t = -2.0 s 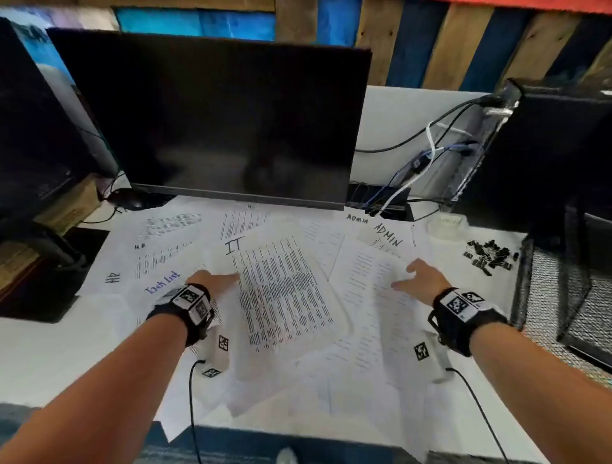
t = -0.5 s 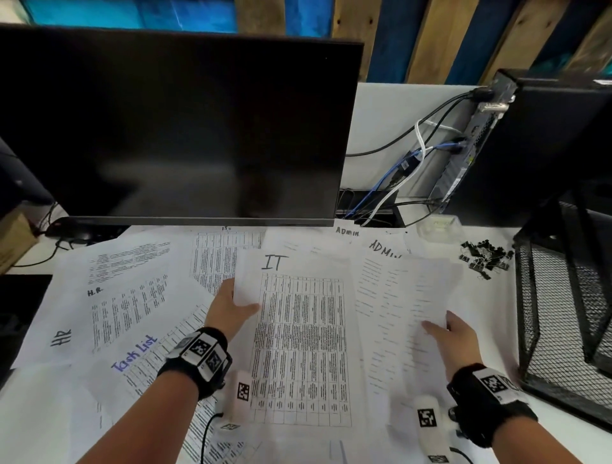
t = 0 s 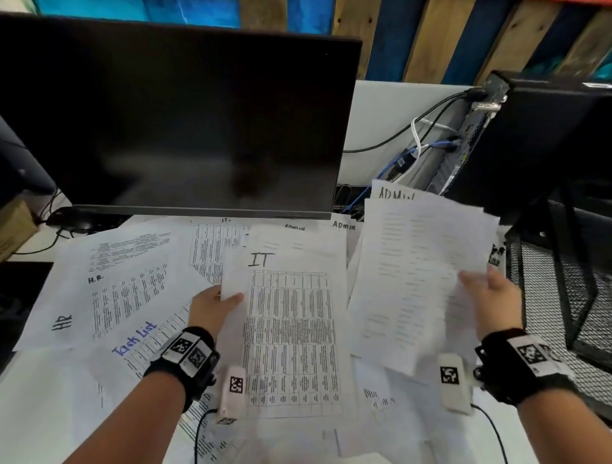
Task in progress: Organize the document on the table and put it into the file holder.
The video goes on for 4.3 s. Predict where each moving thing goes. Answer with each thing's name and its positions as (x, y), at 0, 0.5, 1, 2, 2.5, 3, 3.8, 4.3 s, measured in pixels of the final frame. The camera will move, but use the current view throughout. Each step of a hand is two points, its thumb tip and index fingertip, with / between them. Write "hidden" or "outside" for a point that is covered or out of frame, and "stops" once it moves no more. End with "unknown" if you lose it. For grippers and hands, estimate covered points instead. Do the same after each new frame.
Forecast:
stack of printed papers: (411, 287) (402, 293) (329, 339) (374, 307) (440, 264) (362, 329) (333, 355) (344, 288)
left hand: (239, 295)/(234, 290) (240, 291)/(240, 302) (265, 317)/(248, 296) (240, 323)/(199, 292) (212, 321)/(189, 298) (217, 289)/(214, 280) (240, 323)/(242, 298) (285, 286)/(280, 267)
right hand: (464, 271)/(464, 264) (450, 281)/(457, 294) (363, 324)/(366, 311) (406, 313)/(408, 309) (454, 285)/(463, 271) (399, 315)/(396, 300) (375, 331)/(372, 313) (391, 284)/(386, 263)

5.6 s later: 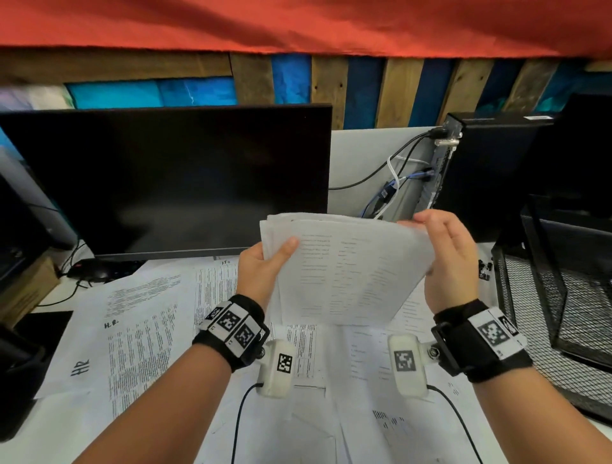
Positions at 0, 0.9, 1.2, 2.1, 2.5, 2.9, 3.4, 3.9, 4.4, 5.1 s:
stack of printed papers: (346, 270) (346, 273) (344, 265) hidden hidden hidden (533, 291) stops
stack of papers headed ADMIN: (218, 287) (218, 287) (218, 287) (218, 287) (218, 287) (218, 287) (218, 287) (218, 287) (221, 339) (228, 340)
left hand: (293, 239)/(297, 237) (305, 241)/(279, 216) (305, 288)/(296, 281) unknown
right hand: (426, 219)/(415, 218) (378, 257)/(386, 245) (355, 294)/(360, 283) unknown

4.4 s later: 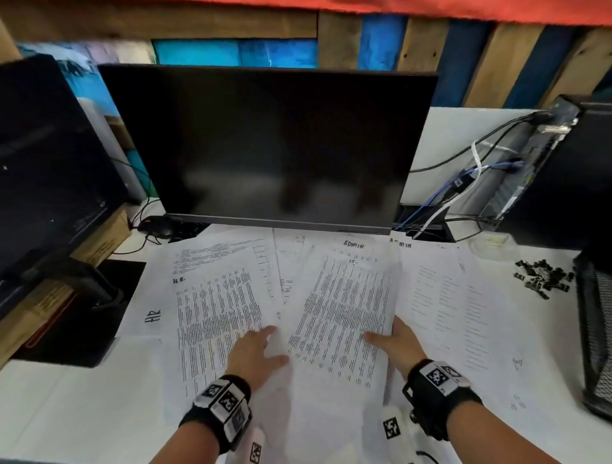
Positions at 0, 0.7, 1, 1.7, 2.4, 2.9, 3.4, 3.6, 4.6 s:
stack of papers headed ADMIN: (339, 316) (366, 315) (321, 326) (293, 329) (287, 328) (312, 322) (350, 342) (347, 345) (319, 338)
left hand: (286, 354)/(274, 328) (198, 346)/(169, 333) (237, 327)/(228, 331) (246, 341)/(240, 335) (241, 344)/(235, 339) (271, 332)/(268, 328) (284, 327)/(281, 332) (314, 324)/(294, 321) (286, 343)/(277, 335)
right hand: (361, 335)/(368, 316) (393, 333)/(393, 327) (371, 336)/(371, 327) (383, 342)/(418, 320) (360, 330)/(390, 306) (339, 332)/(350, 342) (407, 348)/(447, 342) (384, 348)/(415, 339) (419, 333)/(412, 333)

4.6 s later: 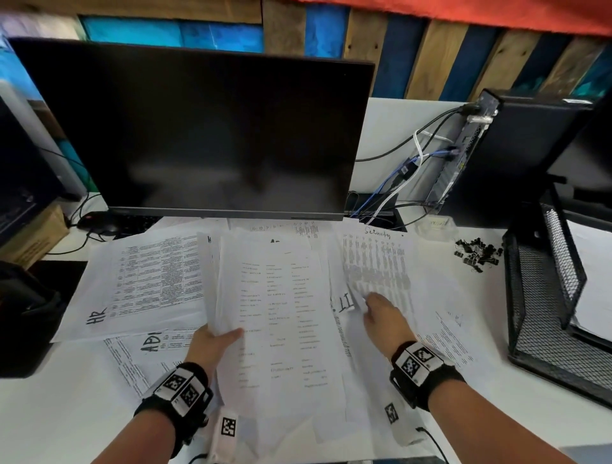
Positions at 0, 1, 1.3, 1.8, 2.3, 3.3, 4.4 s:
stack of papers headed ADMIN: (279, 325) (252, 322) (246, 325) (272, 325) (295, 333) (314, 291) (316, 291)
left hand: (243, 332)/(235, 325) (212, 332)/(200, 329) (209, 332)/(196, 331) (234, 328)/(221, 326) (268, 334)/(255, 326) (276, 323)/(261, 301) (276, 273)/(269, 270)
right hand: (370, 310)/(364, 310) (347, 314)/(365, 294) (349, 329)/(380, 302) (371, 329)/(379, 321) (312, 314)/(327, 329) (343, 315)/(345, 296) (375, 257)/(383, 229)

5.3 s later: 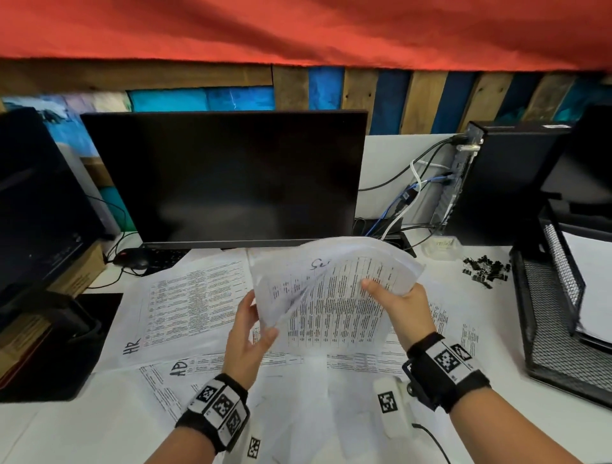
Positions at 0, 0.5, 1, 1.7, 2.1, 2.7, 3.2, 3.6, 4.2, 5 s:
stack of papers headed ADMIN: (335, 297) (336, 286) hidden hidden hidden (601, 287) hidden hidden hidden hidden
stack of papers with HR sheets: (186, 306) (186, 306) (186, 306) (186, 306) (186, 306) (186, 306) (186, 306) (165, 284) (177, 281) (169, 334)
left hand: (277, 329)/(260, 289) (289, 320)/(288, 309) unknown
right hand: (363, 281)/(368, 268) (368, 336)/(367, 321) unknown

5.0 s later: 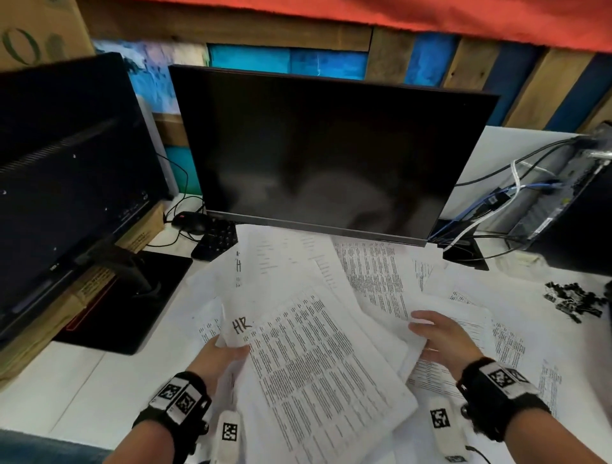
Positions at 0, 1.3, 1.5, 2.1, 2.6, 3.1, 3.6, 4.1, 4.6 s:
stack of papers with HR sheets: (311, 364) (307, 337) (316, 328) (293, 348) (298, 332) (267, 323) (304, 214) (311, 258) (312, 253)
left hand: (250, 351)/(249, 341) (253, 325)/(241, 333) (265, 317)/(256, 335) (244, 348)/(238, 346) (246, 321)/(245, 299) (202, 331)/(216, 294) (235, 266)/(229, 229) (266, 241)/(264, 237) (251, 243)/(260, 235)
right hand: (409, 324)/(408, 315) (484, 259)/(483, 255) (394, 334)/(403, 338) (354, 313)/(377, 282) (344, 312)/(332, 293) (322, 329)/(321, 296) (342, 247)/(345, 218) (342, 262)/(348, 239) (344, 270)/(347, 256)

